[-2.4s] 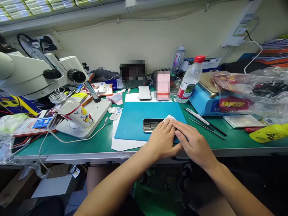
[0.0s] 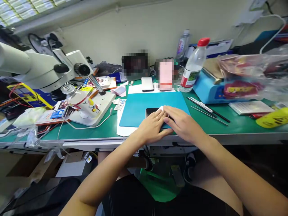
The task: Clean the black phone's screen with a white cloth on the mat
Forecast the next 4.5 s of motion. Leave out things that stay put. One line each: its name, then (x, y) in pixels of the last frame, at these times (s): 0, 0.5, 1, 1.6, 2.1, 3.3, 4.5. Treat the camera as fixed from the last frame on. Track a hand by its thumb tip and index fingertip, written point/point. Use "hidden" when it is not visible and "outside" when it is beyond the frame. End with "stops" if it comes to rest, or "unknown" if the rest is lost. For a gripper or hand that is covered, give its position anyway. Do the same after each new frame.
white cleaning cloth: (161, 110) (159, 108) (149, 107) (158, 105) (158, 105) (164, 109) (157, 105)
left hand: (174, 130)/(170, 111) (164, 128)/(167, 113) (142, 111)/(147, 110) (158, 117)/(160, 109) (159, 119)/(158, 110) (168, 126)/(166, 114) (154, 118)/(156, 112)
right hand: (164, 119)/(161, 108) (153, 125)/(156, 109) (143, 125)/(147, 108) (153, 124)/(156, 109) (151, 124)/(154, 108) (161, 135)/(161, 115) (147, 122)/(151, 107)

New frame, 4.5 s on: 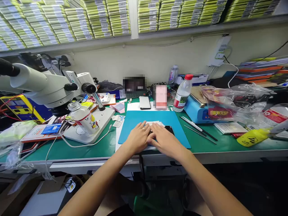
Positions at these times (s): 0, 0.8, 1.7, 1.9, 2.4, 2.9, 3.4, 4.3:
white cleaning cloth: (154, 125) (156, 124) (163, 125) (155, 123) (148, 129) (161, 126) (161, 130) (163, 132)
left hand: (152, 137)/(153, 130) (168, 138)/(160, 125) (186, 139)/(171, 126) (172, 132)/(160, 123) (164, 140)/(156, 130) (181, 139)/(170, 127) (166, 141)/(164, 130) (162, 140)/(164, 133)
right hand: (147, 141)/(149, 126) (149, 142)/(146, 129) (162, 143)/(163, 128) (153, 141)/(153, 127) (146, 147)/(149, 133) (163, 143)/(159, 130) (171, 138)/(166, 129) (169, 139)/(167, 126)

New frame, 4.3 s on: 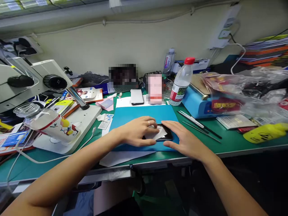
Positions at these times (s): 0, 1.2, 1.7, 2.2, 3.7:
white cleaning cloth: (157, 132) (145, 132) (164, 130) (160, 130) (157, 131)
left hand: (156, 143)/(159, 133) (151, 147)/(147, 129) (172, 142)/(165, 125) (179, 161)/(165, 130) (166, 150)/(158, 130)
right hand: (164, 141)/(162, 122) (166, 144)/(162, 120) (170, 137)/(160, 122) (168, 141)/(160, 123) (222, 136)/(214, 129)

